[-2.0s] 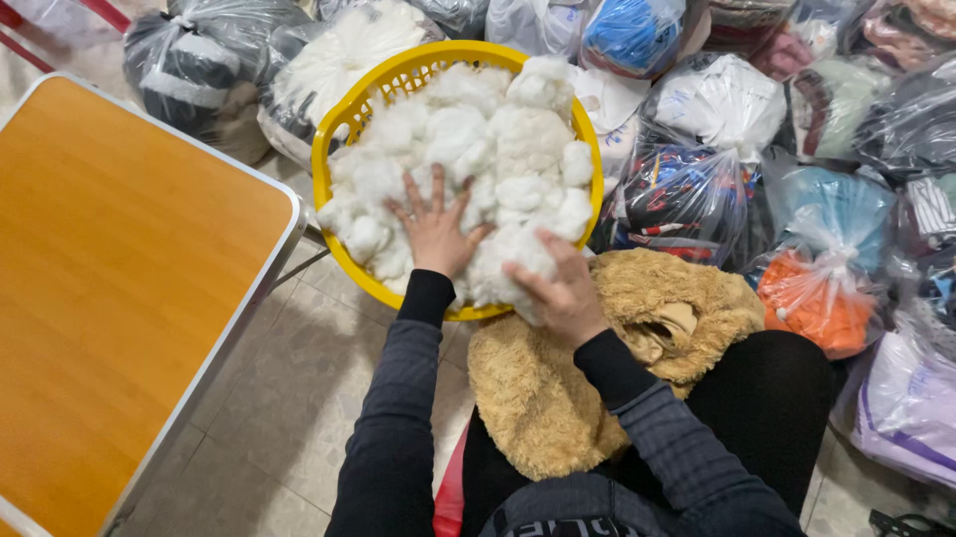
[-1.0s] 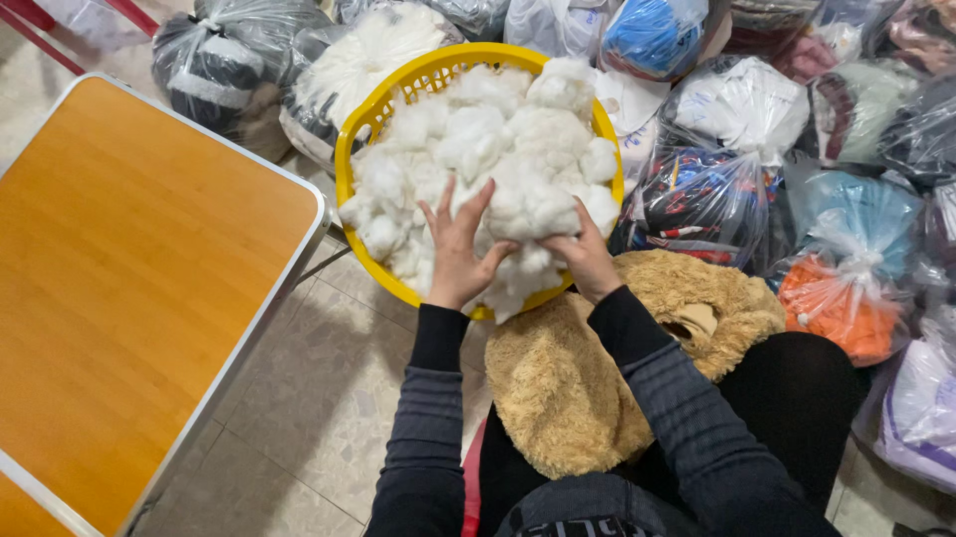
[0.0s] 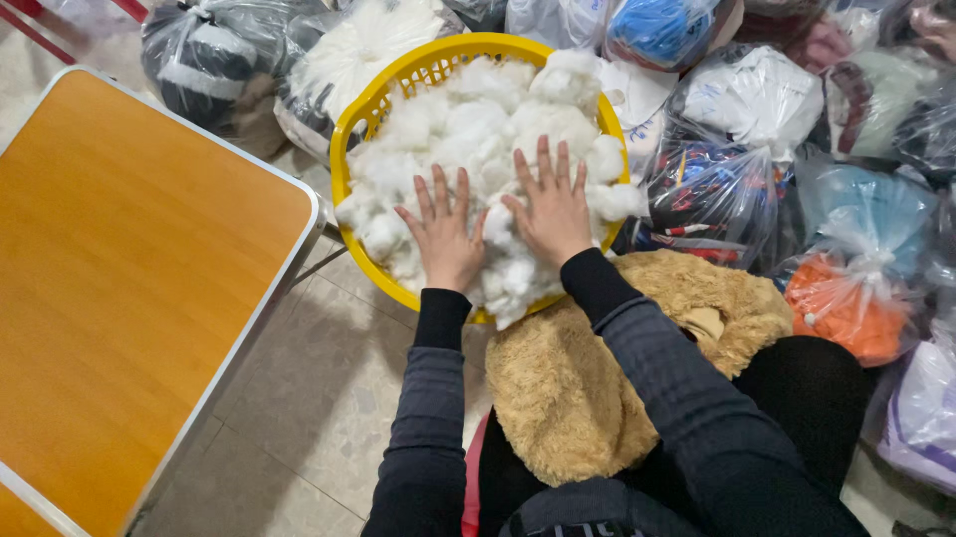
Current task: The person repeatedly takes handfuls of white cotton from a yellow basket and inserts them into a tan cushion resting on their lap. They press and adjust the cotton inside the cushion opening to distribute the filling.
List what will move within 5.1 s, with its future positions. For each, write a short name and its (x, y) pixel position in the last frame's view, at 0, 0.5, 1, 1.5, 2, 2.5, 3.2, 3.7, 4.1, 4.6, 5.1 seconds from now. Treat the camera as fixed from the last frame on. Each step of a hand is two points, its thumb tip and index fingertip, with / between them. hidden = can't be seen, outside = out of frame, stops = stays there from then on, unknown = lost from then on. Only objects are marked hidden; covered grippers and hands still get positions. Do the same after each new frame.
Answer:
tan plush cushion cover: (630, 355) (630, 355) (630, 355) (630, 355) (630, 355) (630, 355) (630, 355) (630, 355) (630, 355) (643, 353) (626, 335)
left hand: (485, 209)/(459, 168) (491, 211)/(464, 178) (517, 239)/(501, 202) (530, 198)/(547, 170) (477, 163)/(465, 120) (497, 190)/(450, 166) (507, 269)/(432, 187) (498, 269)/(490, 195) (519, 283)/(470, 204) (573, 315)/(551, 266) (662, 375)/(680, 338)
right hand: (508, 198)/(518, 150) (516, 218)/(516, 169) (567, 231)/(575, 200) (559, 203)/(564, 191) (550, 189)/(575, 152) (520, 232)/(556, 162) (529, 286)/(587, 182) (543, 259)/(545, 180) (540, 274)/(566, 188) (573, 338)/(592, 289) (693, 329)/(725, 280)

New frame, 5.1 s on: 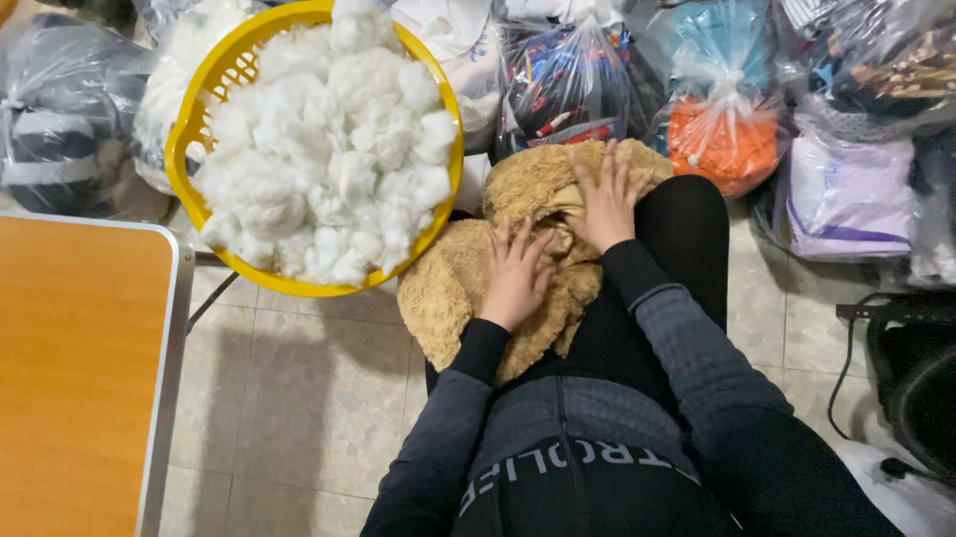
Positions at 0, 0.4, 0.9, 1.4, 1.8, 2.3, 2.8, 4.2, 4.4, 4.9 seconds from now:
left hand: (551, 272)/(550, 231) (546, 268)/(523, 199) (529, 276)/(532, 241) (555, 271)/(553, 245) (547, 265)/(544, 239) (544, 267)/(540, 242) (560, 275)/(547, 273) (545, 259)/(546, 240) (553, 261)/(559, 238) (558, 243)/(560, 227)
right hand: (571, 219)/(577, 161) (591, 264)/(581, 241) (586, 270)/(564, 231) (566, 194)/(575, 165) (565, 229)/(571, 212) (571, 212)/(574, 182) (592, 244)/(594, 228) (593, 211)/(597, 201) (598, 217)/(591, 206) (602, 219)/(593, 206)

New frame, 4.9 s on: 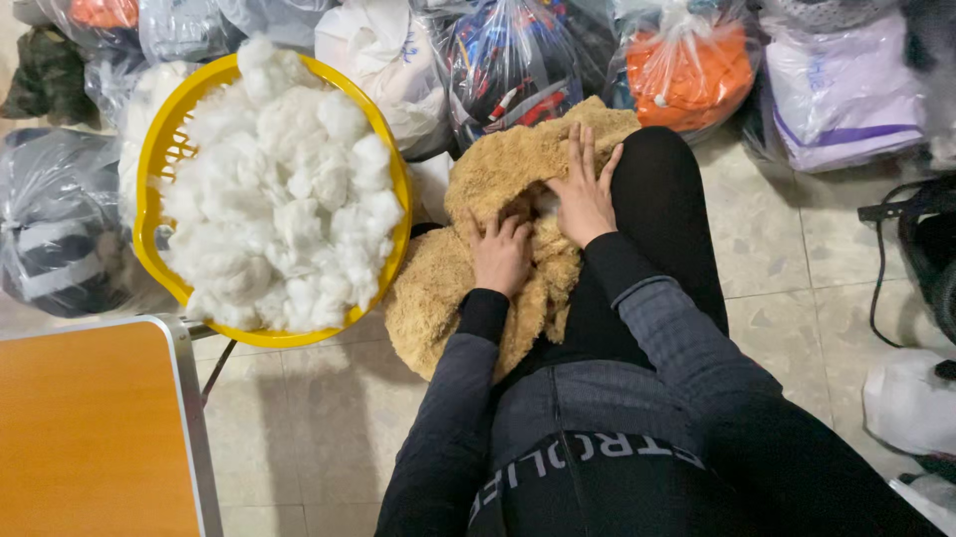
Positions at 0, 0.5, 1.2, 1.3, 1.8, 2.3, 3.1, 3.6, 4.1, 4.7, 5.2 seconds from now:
tan plush cushion cover: (511, 234) (504, 238) (497, 240) (498, 240) (502, 244) (495, 243) (495, 240) (494, 244) (499, 247) (507, 245) (507, 249)
white cotton wad: hidden hidden hidden hidden hidden (527, 212) (527, 212) (518, 220) (525, 241) (523, 244) (496, 243)
left hand: (525, 239)/(523, 222) (532, 243)/(538, 233) (543, 210)/(545, 206) (543, 208)/(545, 207) (541, 205)/(541, 205) (519, 225)/(511, 228) (526, 225)/(520, 209) (515, 231)/(514, 223) (505, 259)/(506, 249) (512, 260)/(508, 242) (483, 242)/(480, 234)
right hand: (564, 204)/(552, 193) (559, 205)/(547, 186) (550, 198)/(542, 187) (550, 199)/(539, 187) (554, 199)/(543, 186) (552, 203)/(545, 200) (546, 196)/(545, 180) (535, 216)/(537, 219) (554, 251)/(537, 222) (540, 262)/(529, 232) (541, 235)/(543, 239)

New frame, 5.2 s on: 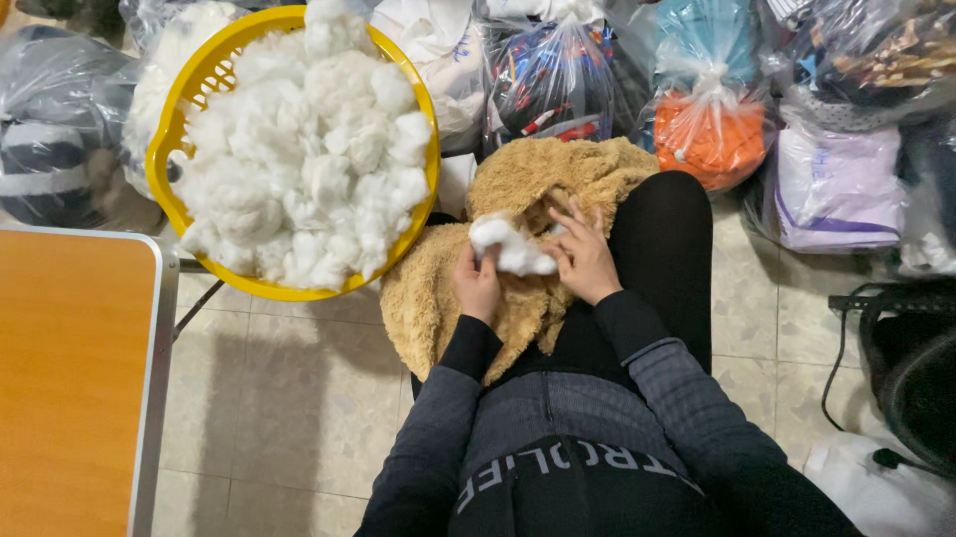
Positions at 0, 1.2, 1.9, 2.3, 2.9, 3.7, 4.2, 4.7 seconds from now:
white cotton wad: (509, 246) (414, 256) (291, 228) (287, 241) stops
small white cotton tuft: hidden (559, 231) (559, 231) (559, 231) (559, 231) (556, 231) (555, 231) (559, 252)
left hand: (494, 244)/(492, 237) (406, 262)/(385, 244) (334, 238)/(292, 215) (312, 253)/(269, 244) (528, 254)/(530, 243) (539, 258)/(538, 252) (534, 256)/(533, 248) (548, 270)/(558, 230)
right hand: (552, 249)/(552, 254) (437, 246)/(434, 228) (371, 265)/(360, 232) (488, 247)/(481, 240) (571, 228)/(570, 213) (566, 235)/(571, 203) (572, 231)/(563, 203) (572, 263)/(569, 262)

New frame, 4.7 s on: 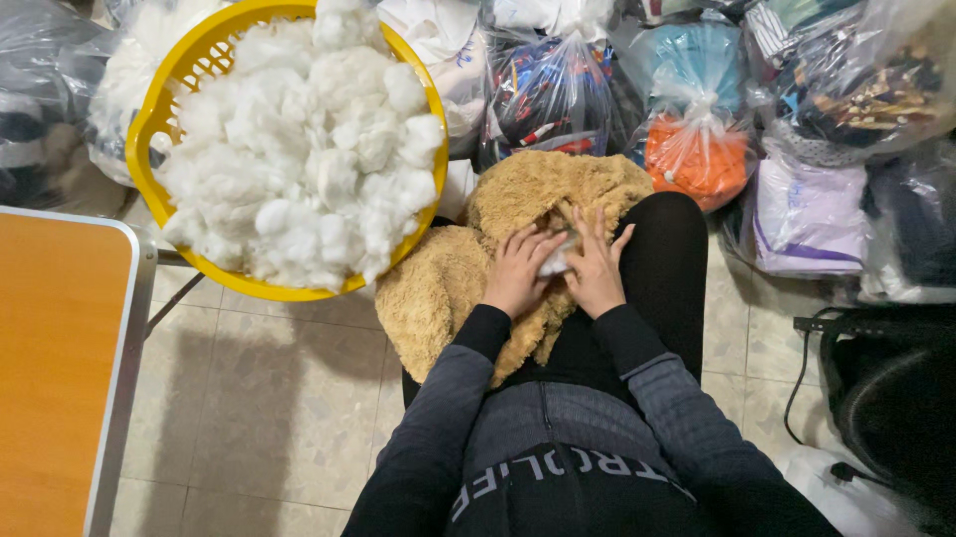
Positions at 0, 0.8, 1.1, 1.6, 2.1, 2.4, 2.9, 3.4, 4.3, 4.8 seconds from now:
small white cotton tuft: (557, 260) (524, 251) (538, 259) (547, 243) (536, 259) (490, 267) (434, 220) (421, 219) hidden hidden
left hand: (546, 277)/(559, 238) (520, 268)/(518, 251) (522, 273)/(528, 250) (532, 269)/(535, 234) (522, 278)/(538, 254) (490, 281)/(488, 257) (417, 221)/(413, 200) (405, 221)/(407, 197) (405, 215)/(337, 149) (409, 218)/(352, 159)
right hand: (569, 272)/(566, 270) (567, 236)/(567, 200) (571, 239)/(573, 218) (571, 264)/(567, 254) (556, 279)/(552, 268) (514, 270)/(510, 252) (440, 233)/(434, 208) (429, 213)/(432, 202) (414, 204)/(423, 139) (423, 192)/(442, 124)

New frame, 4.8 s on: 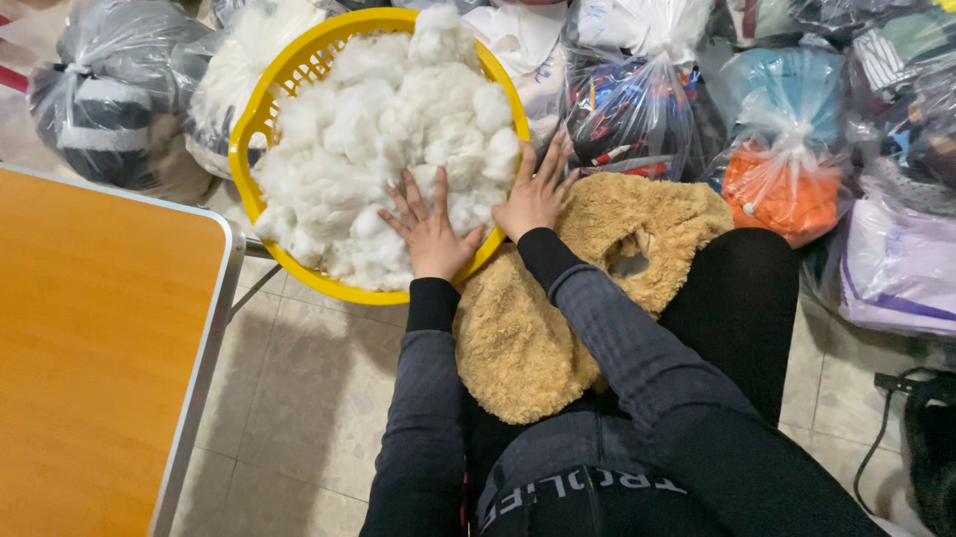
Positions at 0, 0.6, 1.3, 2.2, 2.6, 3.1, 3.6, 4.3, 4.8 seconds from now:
left hand: (485, 231)/(438, 169) (504, 251)/(509, 226) (475, 231)/(474, 234) (481, 208)/(482, 181) (501, 201)/(505, 175) (528, 214)/(538, 173) (594, 271)/(593, 239) (598, 282)/(599, 267) (595, 286)/(600, 264)
right hand: (499, 204)/(528, 139) (542, 213)/(569, 184) (549, 245)/(565, 213) (561, 252)/(571, 223) (559, 257)/(567, 230) (575, 276)/(582, 251) (656, 273)/(656, 264) (626, 254)/(634, 238) (626, 247)/(635, 219)

